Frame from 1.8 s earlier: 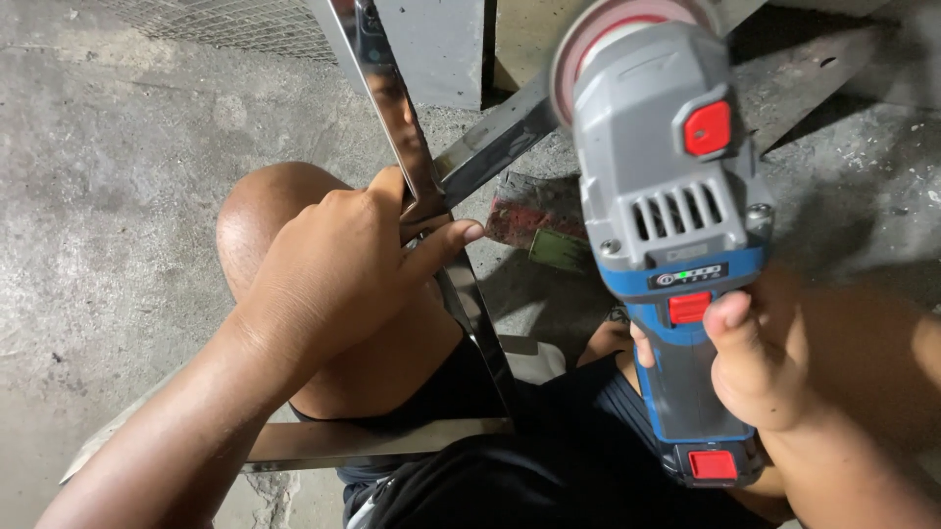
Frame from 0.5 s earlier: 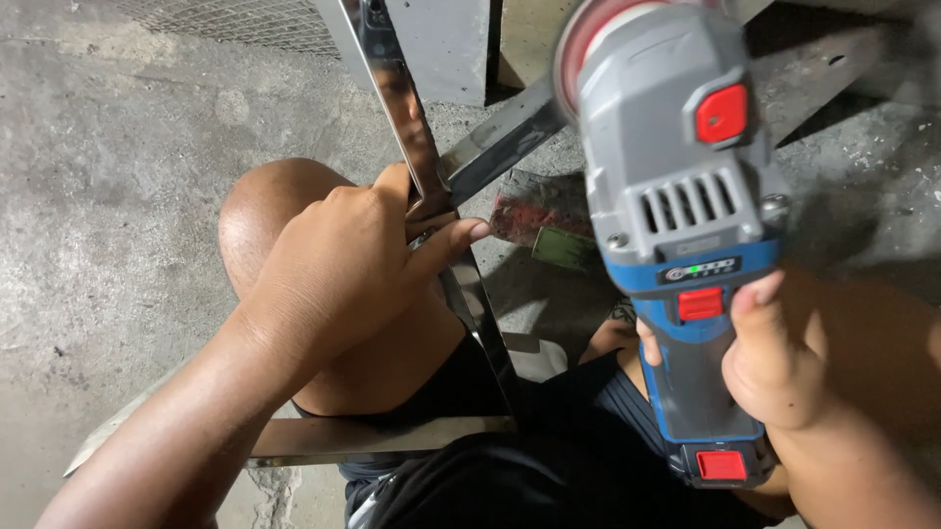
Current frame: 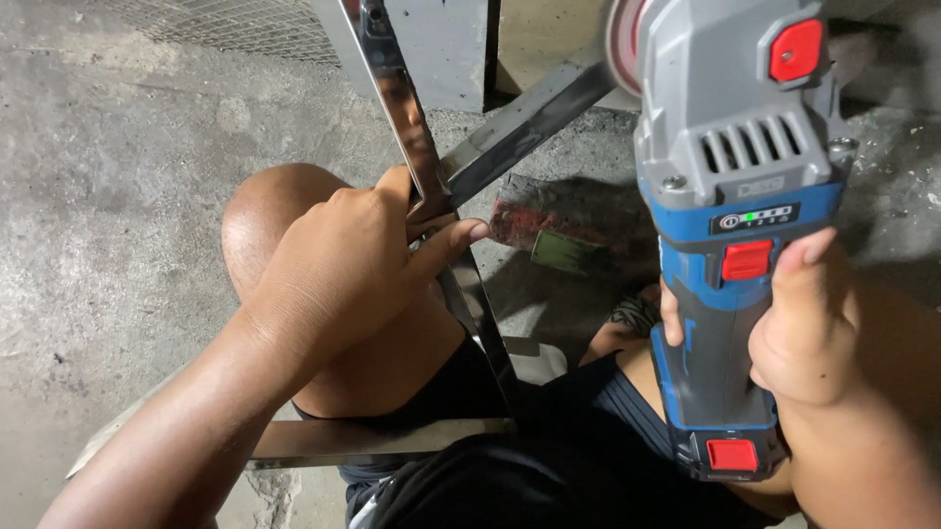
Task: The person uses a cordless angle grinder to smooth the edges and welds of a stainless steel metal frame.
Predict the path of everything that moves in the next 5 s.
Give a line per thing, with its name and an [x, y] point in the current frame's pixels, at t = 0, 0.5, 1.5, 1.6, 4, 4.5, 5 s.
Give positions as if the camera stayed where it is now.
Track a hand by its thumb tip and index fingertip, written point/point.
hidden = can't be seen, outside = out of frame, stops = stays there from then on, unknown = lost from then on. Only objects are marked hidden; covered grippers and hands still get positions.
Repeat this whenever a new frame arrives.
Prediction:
blue and gray cordless angle grinder: [738, 206] [694, 224] [784, 201] [834, 215] [870, 241] [858, 231] [889, 222]
stainless steel X-shaped frame: [435, 207] [435, 204] [431, 204] [434, 207] hidden [416, 180] hidden
right hand: [807, 230]/[702, 223] [768, 257]/[678, 233] [867, 227]/[737, 188] outside/[801, 201] outside/[832, 204] outside/[816, 207] outside/[842, 200]

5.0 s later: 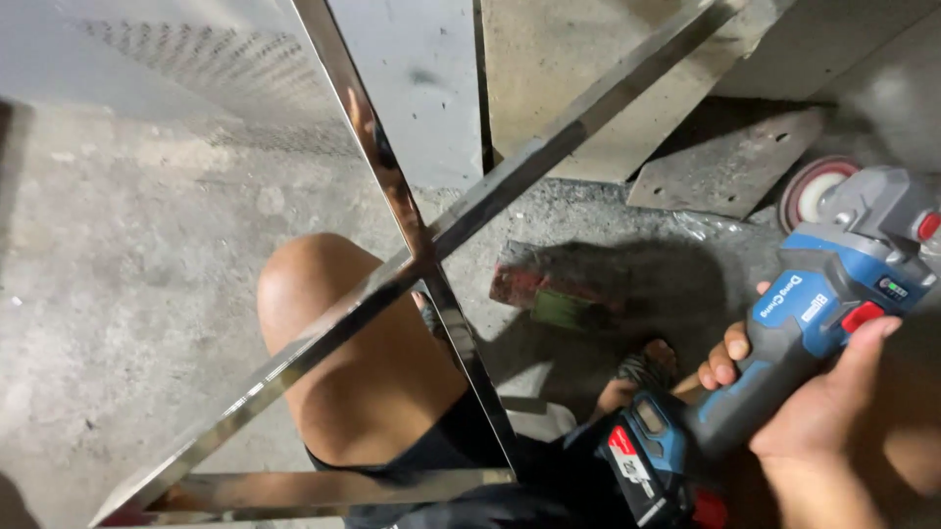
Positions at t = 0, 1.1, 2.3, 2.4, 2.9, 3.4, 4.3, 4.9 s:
blue and gray cordless angle grinder: [801, 312] [770, 293] [637, 337] [646, 332] [668, 321] [677, 300] [637, 324] [635, 319]
right hand: [906, 328]/[764, 290] [791, 374]/[744, 241] [663, 396]/[658, 281] [665, 389]/[667, 271] [683, 376]/[698, 268] [700, 352]/[711, 246] [666, 369]/[672, 255] [666, 365]/[669, 249]

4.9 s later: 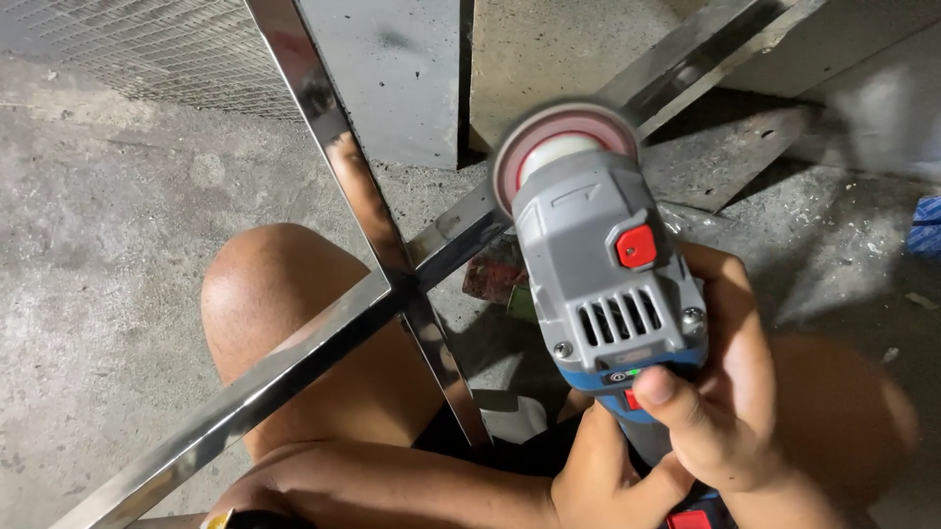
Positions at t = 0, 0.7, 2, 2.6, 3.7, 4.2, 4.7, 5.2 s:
blue and gray cordless angle grinder: [615, 320] [641, 307] [693, 273] [698, 268] [686, 290] [635, 319] [654, 295] [659, 290]
left hand: [688, 452]/[669, 371] [696, 457]/[675, 356] [705, 437]/[676, 335] [705, 435]/[683, 339] [701, 454]/[680, 352] [701, 452]/[689, 376] [707, 457]/[693, 369] [711, 458]/[690, 360]
right hand: [650, 378]/[656, 246] [672, 363]/[680, 240] [730, 312]/[738, 216] [735, 307]/[740, 212] [623, 359]/[776, 225] [594, 395]/[707, 245] [597, 373]/[728, 223] [604, 371]/[733, 217]

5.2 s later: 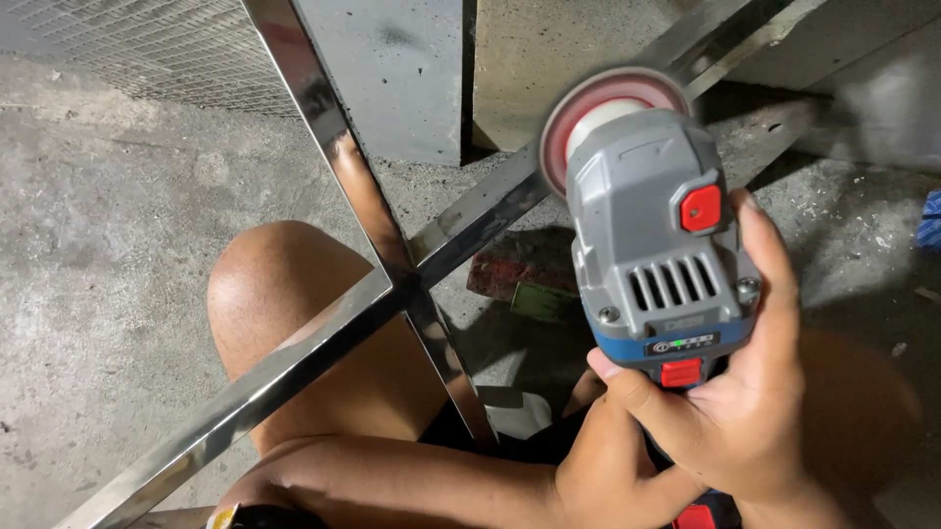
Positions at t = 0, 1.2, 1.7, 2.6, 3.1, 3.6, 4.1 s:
blue and gray cordless angle grinder: [665, 288] [641, 302] [641, 297] [643, 309] [670, 287] [648, 301] [692, 275]
left hand: [717, 458]/[696, 359] [714, 457]/[693, 362] [716, 454]/[695, 354] [713, 461]/[679, 373] [714, 453]/[697, 352] [715, 461]/[685, 372] [711, 460]/[689, 356]
right hand: [609, 369]/[741, 214] [600, 382]/[721, 222] [601, 377]/[721, 214] [602, 390]/[719, 229] [612, 363]/[749, 209] [601, 381]/[720, 225] [625, 349]/[779, 201]

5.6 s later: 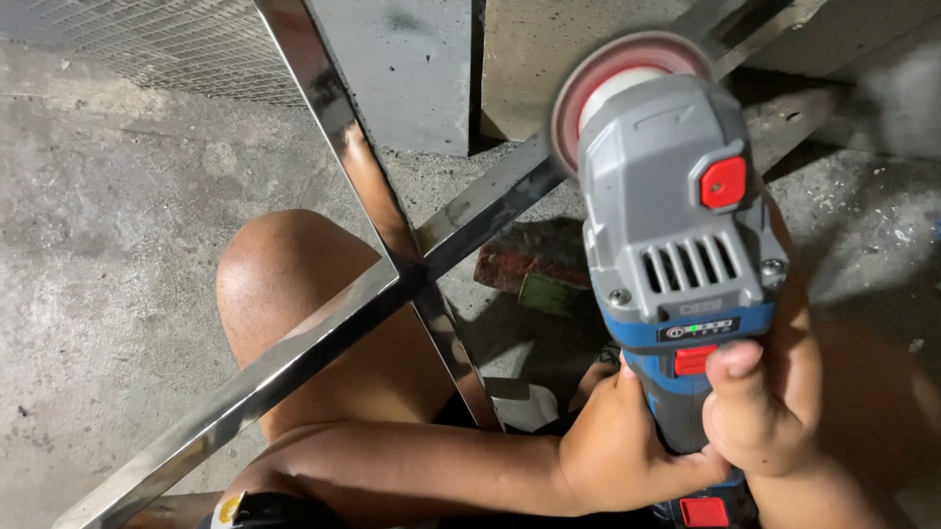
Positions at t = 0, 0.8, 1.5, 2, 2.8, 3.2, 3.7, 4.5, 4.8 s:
blue and gray cordless angle grinder: [679, 276] [659, 282] [656, 283] [645, 289] [665, 280] [671, 279] [720, 254] [699, 263] [642, 295]
left hand: [717, 450]/[699, 352] [701, 442]/[691, 358] [704, 438]/[695, 352] [701, 436]/[688, 350] [715, 444]/[693, 344] [714, 442]/[696, 341] [724, 431]/[707, 317] [721, 435]/[707, 331] [713, 444]/[700, 356]
right hand: [731, 350]/[727, 276] [721, 348]/[711, 253] [716, 349]/[702, 234] [707, 346]/[705, 220] [727, 342]/[707, 241] [731, 339]/[709, 251] [777, 311]/[758, 217] [749, 330]/[745, 255] [699, 358]/[698, 204]

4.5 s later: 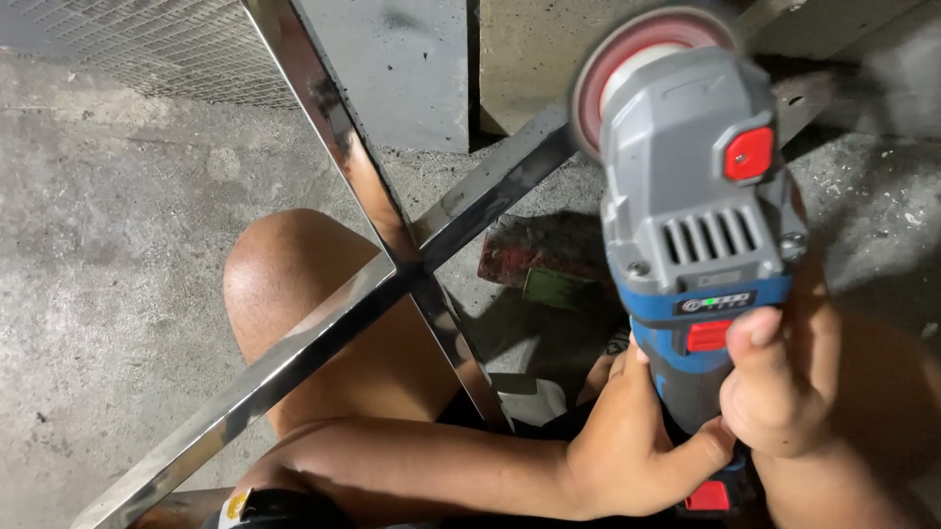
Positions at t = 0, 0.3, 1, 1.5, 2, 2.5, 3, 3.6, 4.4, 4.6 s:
blue and gray cordless angle grinder: [697, 257] [640, 291] [784, 253] [713, 260] [715, 250] [599, 325] [616, 316] [664, 286] [618, 300] [587, 319]
left hand: [724, 429]/[707, 325] [716, 439]/[700, 350] [729, 429]/[694, 310] [727, 430]/[706, 323] [727, 431]/[698, 310] [714, 461]/[686, 359] [719, 462]/[691, 362] [711, 460]/[685, 345] [703, 462]/[677, 355] [701, 461]/[672, 356]
right hand: [749, 323]/[743, 247] [697, 352]/[693, 197] [840, 313]/[787, 240] [740, 319]/[744, 237] [751, 308]/[738, 228] [651, 393]/[625, 244] [661, 389]/[649, 243] [704, 346]/[731, 193] [678, 365]/[680, 207] [659, 373]/[644, 216]

